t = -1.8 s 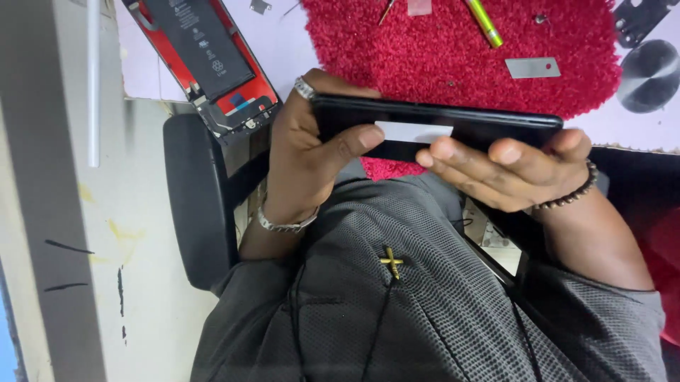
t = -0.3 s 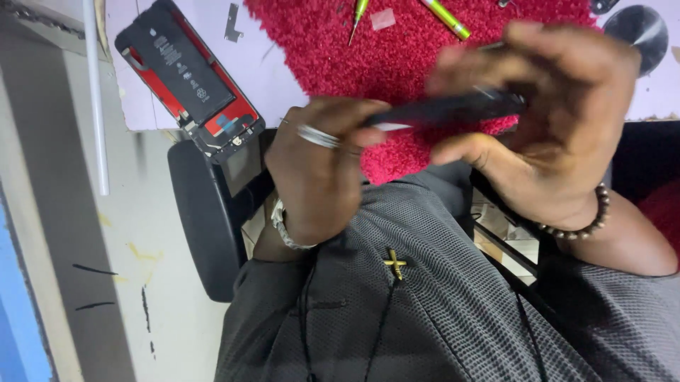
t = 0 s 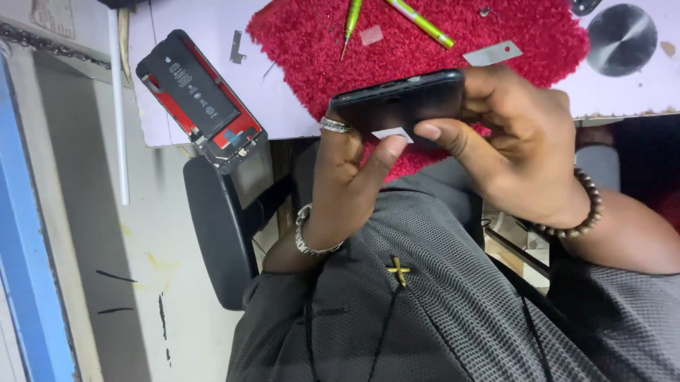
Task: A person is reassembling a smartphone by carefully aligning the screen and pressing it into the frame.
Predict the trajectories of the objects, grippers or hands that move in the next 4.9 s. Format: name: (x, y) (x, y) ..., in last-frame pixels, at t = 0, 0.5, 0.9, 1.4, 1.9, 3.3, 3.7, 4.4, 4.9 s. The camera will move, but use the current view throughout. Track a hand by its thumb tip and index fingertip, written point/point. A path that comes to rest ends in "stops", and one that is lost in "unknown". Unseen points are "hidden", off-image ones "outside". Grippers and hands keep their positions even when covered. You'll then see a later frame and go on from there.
black smartphone with white sticker: (397, 109) (415, 129) (401, 109) (406, 112) (413, 109) (423, 155) (424, 133) (332, 108) (317, 117)
left hand: (398, 142)/(374, 103) (368, 132)/(350, 121) (357, 120)/(310, 86) (410, 105)/(398, 97) (352, 104)/(355, 99) (417, 155)/(419, 141) (423, 209)/(400, 94) (277, 91)/(294, 50) (295, 101)/(284, 82)
right hand: (428, 129)/(444, 92) (416, 163)/(446, 84) (422, 121)/(435, 94) (420, 121)/(428, 98) (448, 113)/(445, 85) (441, 162)/(427, 133) (452, 119)/(486, 83) (369, 169)/(364, 139) (377, 193)/(356, 159)

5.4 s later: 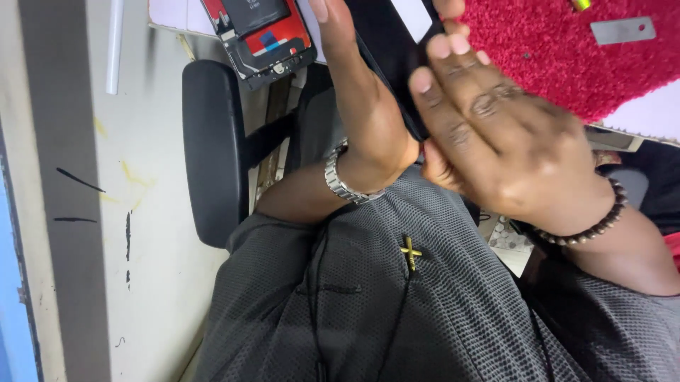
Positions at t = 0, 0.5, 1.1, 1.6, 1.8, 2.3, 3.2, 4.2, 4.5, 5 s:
black smartphone with white sticker: (402, 37) (412, 32) (419, 28) (414, 31) (423, 32) (424, 24) (443, 5) (455, 5) (433, 20) (401, 39)
left hand: (349, 38)/outside outside outside/(467, 15) outside outside outside (477, 112)/outside (452, 115)/outside (325, 80)/(416, 18) (290, 104)/outside
right hand: (418, 143)/(421, 72) (400, 155)/(414, 82) (415, 136)/(419, 77) (454, 90)/(464, 65) (451, 109)/(422, 94) (447, 101)/(422, 93) (471, 132)/(483, 56) (445, 141)/(469, 64) (427, 124)/(447, 63) (420, 110)/(435, 71)

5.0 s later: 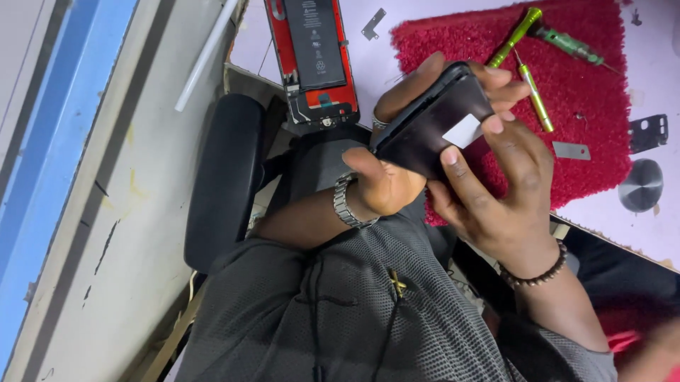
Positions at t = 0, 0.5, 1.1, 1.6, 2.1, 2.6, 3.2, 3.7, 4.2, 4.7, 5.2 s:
black smartphone with white sticker: (440, 127) (451, 129) (452, 135) (450, 130) (445, 143) (440, 173) (505, 142) (492, 143) (512, 147) (519, 178) (538, 157)
left hand: (349, 156)/(442, 66) (354, 150)/(438, 66) (354, 166)/(443, 79) (398, 164)/(443, 72) (377, 116)/(423, 59) (366, 151)/(393, 97) (497, 177)/(515, 175) (494, 160)/(499, 168) (472, 143)/(487, 157) (457, 144)/(471, 156) (524, 181)/(531, 174)
right hand: (433, 178)/(455, 153) (456, 175)/(460, 149) (452, 197)/(462, 159) (440, 188)/(451, 151) (482, 210)/(532, 152) (513, 209)/(502, 188) (571, 114)/(539, 101) (550, 117)/(515, 112) (562, 180)/(544, 167) (582, 207)/(558, 173) (559, 215)/(553, 175)

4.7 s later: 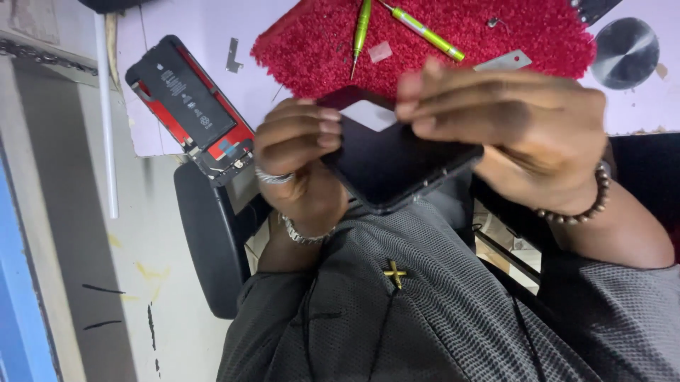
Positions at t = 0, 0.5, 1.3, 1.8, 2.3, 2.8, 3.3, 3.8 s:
black smartphone with white sticker: (388, 146) (395, 117) (407, 118) (343, 90) (346, 108) (343, 104) (353, 101) (353, 90)
left hand: (324, 137)/(335, 145) (404, 142)/(398, 137) (339, 129)/(351, 121) (294, 76)/(393, 28) (307, 88)/(350, 69) (302, 92)/(340, 64) (320, 95)/(347, 52) (391, 171)/(372, 65)
right hand: (449, 154)/(422, 125) (434, 171)/(419, 128) (444, 181)/(445, 157) (373, 157)/(368, 140) (371, 158)/(382, 162) (382, 148)/(384, 150) (357, 179)/(359, 137) (377, 183)/(371, 115)

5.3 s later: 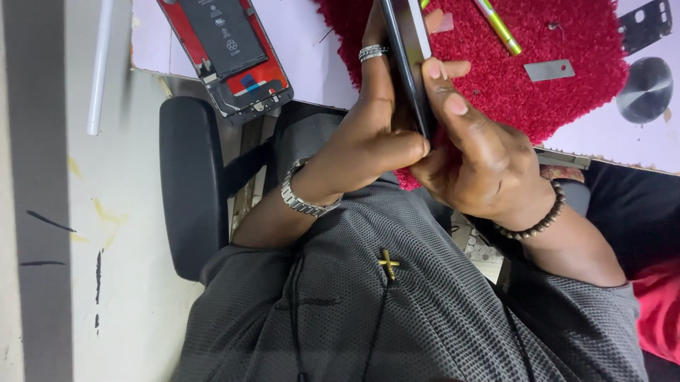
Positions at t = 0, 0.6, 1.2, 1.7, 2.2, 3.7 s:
black smartphone with white sticker: (409, 53) (397, 39) (386, 38) (384, 38) (387, 42) (436, 66)
left hand: (429, 140)/(404, 15) (396, 95)/(427, 23) (342, 85)/(403, 40) (327, 80)/(394, 34) (330, 100)/(390, 37) (366, 30)/(502, 34)
right hand: (424, 137)/(459, 102) (392, 151)/(412, 90) (392, 147)/(396, 102) (397, 149)/(398, 106) (394, 152)/(398, 110) (508, 153)/(461, 109)

